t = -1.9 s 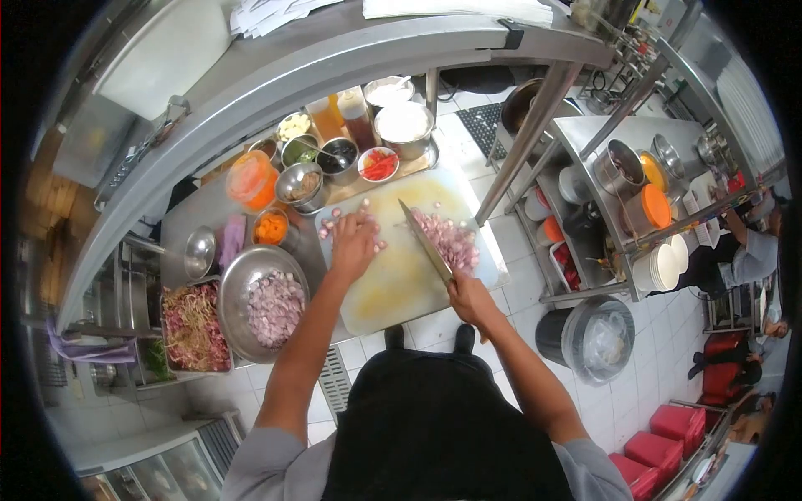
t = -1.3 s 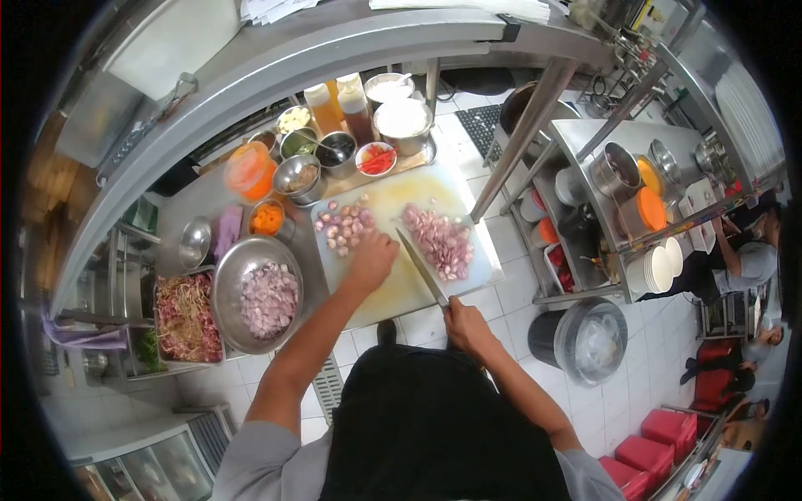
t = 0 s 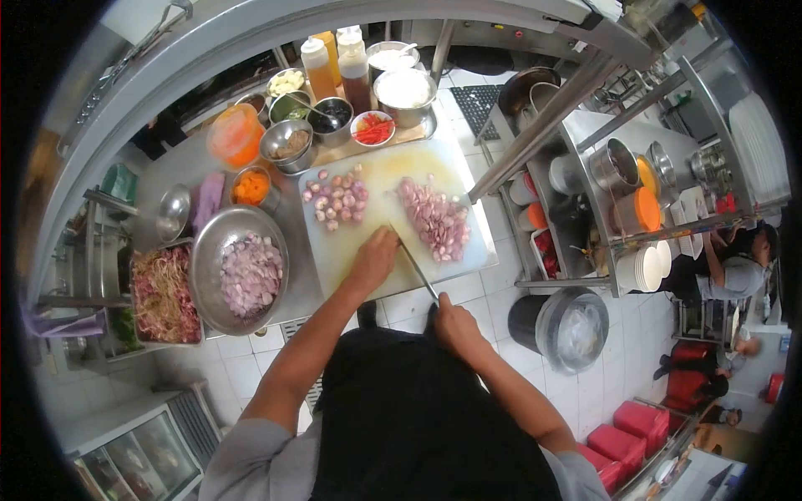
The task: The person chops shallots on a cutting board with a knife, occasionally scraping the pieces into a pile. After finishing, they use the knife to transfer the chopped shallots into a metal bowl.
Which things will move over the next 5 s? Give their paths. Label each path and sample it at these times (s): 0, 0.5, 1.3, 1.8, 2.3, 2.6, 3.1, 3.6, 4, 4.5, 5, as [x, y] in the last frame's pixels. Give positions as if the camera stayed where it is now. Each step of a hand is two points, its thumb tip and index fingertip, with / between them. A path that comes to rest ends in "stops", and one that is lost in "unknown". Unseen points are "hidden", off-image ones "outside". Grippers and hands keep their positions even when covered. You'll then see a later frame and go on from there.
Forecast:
chef's knife with yellow handle: [424, 278] [422, 277] [423, 271] [425, 274] [425, 274] [425, 275] [425, 276] [461, 270] [493, 283] [452, 281] [437, 254]
peeled shallot: [395, 239] [394, 238] [398, 241] [398, 241] [397, 240] [397, 241] [397, 240] [436, 248] [441, 248] hidden hidden
left hand: [396, 245]/[396, 242] [393, 245]/[394, 243] [398, 247]/[400, 244] [398, 248]/[400, 245] [399, 250]/[400, 245] [398, 248]/[400, 243] [398, 248]/[398, 244] [447, 286]/[454, 255] [429, 241]/[429, 213] [517, 444]/[530, 456] [486, 420]/[495, 418]
right hand: [441, 313]/[443, 304] [442, 317]/[446, 310] [443, 310]/[447, 302] [449, 317]/[452, 309] [449, 317]/[452, 310] [447, 318]/[452, 308] [445, 312]/[450, 306] [483, 305]/[494, 288] [509, 320]/[524, 304] [486, 302]/[484, 294] [476, 278]/[472, 266]

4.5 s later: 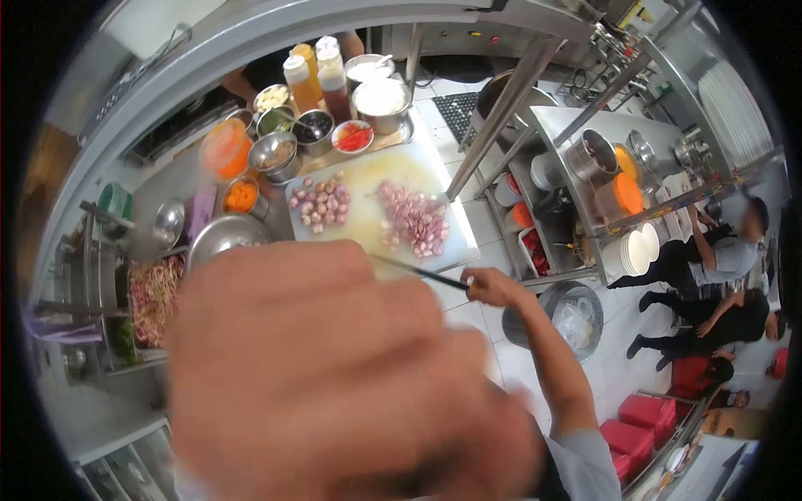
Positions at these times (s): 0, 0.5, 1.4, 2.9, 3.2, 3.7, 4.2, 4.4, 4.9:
chef's knife with yellow handle: [434, 276] [417, 249] [372, 225] [406, 274] [405, 274] [415, 268] [409, 273] stops
left hand: [454, 369]/[458, 369] [417, 341]/[418, 329] [418, 289]/[434, 276] [374, 246]/[374, 240] [372, 247]/[372, 241] [381, 245]/[384, 238] stops
right hand: [469, 294]/[467, 286] [455, 269]/[452, 259] [445, 283]/[447, 277] [431, 315]/[436, 304] [429, 312]/[432, 303] [437, 304]/[441, 296] [428, 308]/[434, 298] stops

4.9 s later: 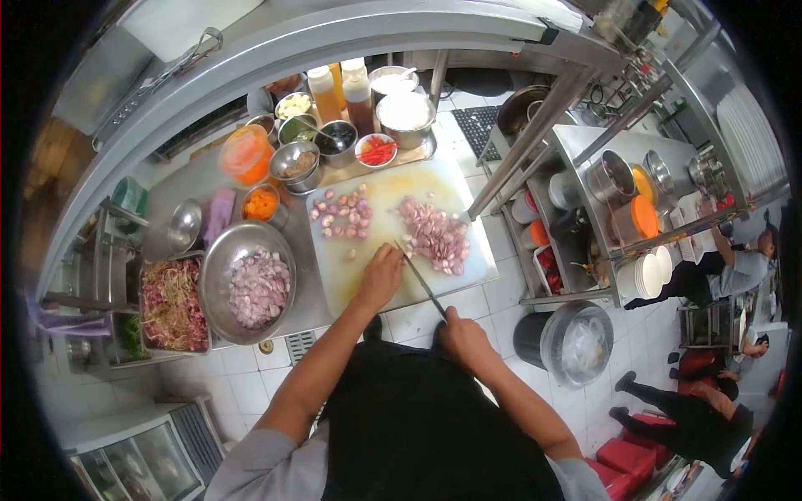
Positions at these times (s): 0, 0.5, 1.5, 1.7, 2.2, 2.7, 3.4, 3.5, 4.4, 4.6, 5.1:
peeled shallot: [351, 254] [351, 254] [351, 254] [351, 254] [351, 254] [351, 254] [351, 254] [354, 255] [380, 258] stops
left hand: [399, 262]/[400, 258] [400, 266]/[400, 258] [403, 265]/[406, 261] [401, 265]/[403, 261] [403, 267]/[404, 262] [402, 265]/[402, 261] [395, 268]/[395, 258] [366, 260]/[365, 247] [384, 264]/[384, 259] stops

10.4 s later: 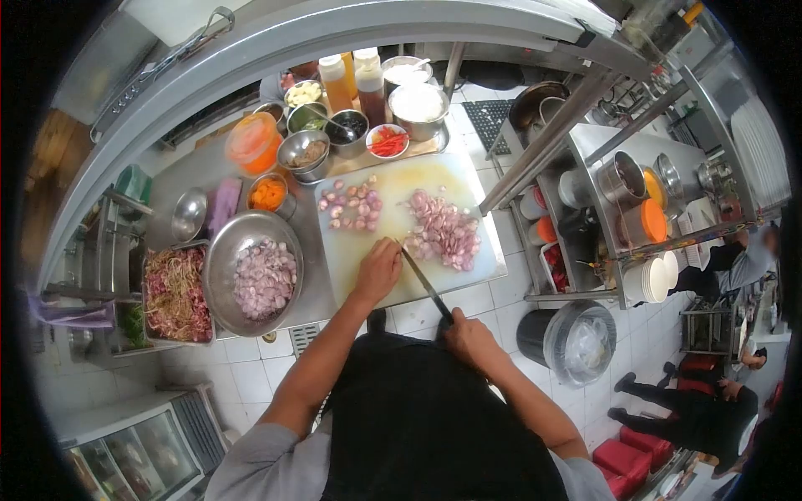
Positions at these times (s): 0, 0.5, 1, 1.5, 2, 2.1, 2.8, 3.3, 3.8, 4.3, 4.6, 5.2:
peeled shallot: hidden hidden [381, 229] [389, 241] [401, 240] [401, 240] [403, 242] [404, 244] [403, 244] [402, 243] [401, 243] [404, 251]
left hand: [398, 257]/[398, 253] [389, 251]/[390, 238] [387, 237]/[385, 228] [390, 247]/[392, 243] [400, 249]/[403, 245] [400, 250]/[403, 246] [401, 252]/[402, 243] [405, 250]/[403, 248] stops
right hand: [451, 330]/[456, 322] [449, 316]/[456, 307] [457, 315]/[461, 310] [451, 320]/[457, 312] [460, 321]/[464, 314] [460, 324]/[464, 317] [457, 313]/[459, 306] [456, 318]/[462, 310] [450, 319]/[457, 311] [449, 324]/[455, 315] [450, 323]/[455, 313] [451, 317]/[456, 310]

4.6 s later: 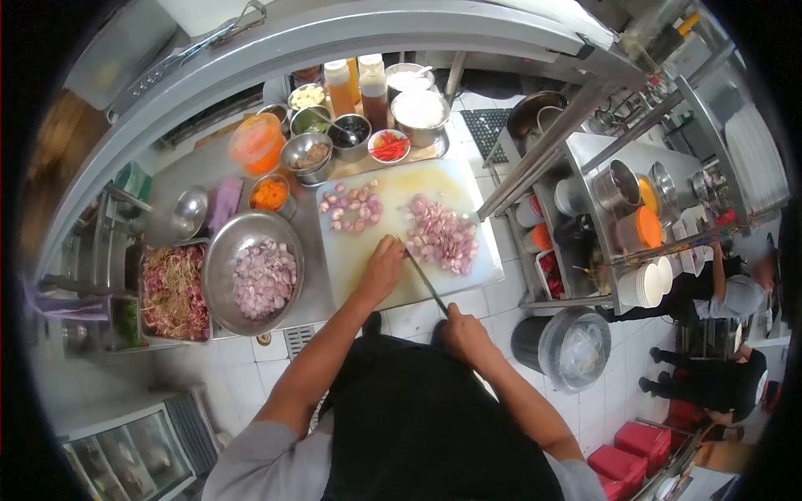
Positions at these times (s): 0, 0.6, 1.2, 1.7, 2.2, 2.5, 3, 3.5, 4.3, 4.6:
peeled shallot: hidden hidden hidden hidden [374, 215] [374, 208] [402, 253] stops
left hand: [400, 255]/[402, 252] [403, 257]/[404, 253] [404, 255]/[404, 254] [403, 257]/[404, 255] [381, 235]/[384, 219] [379, 229]/[380, 219] [402, 259]/[404, 258] stops
right hand: [448, 325]/[453, 315] [449, 320]/[455, 312] [452, 321]/[456, 313] [448, 321]/[452, 311] [457, 323]/[463, 315] [456, 311]/[460, 304] [444, 313]/[448, 302] [450, 320]/[455, 309] stops

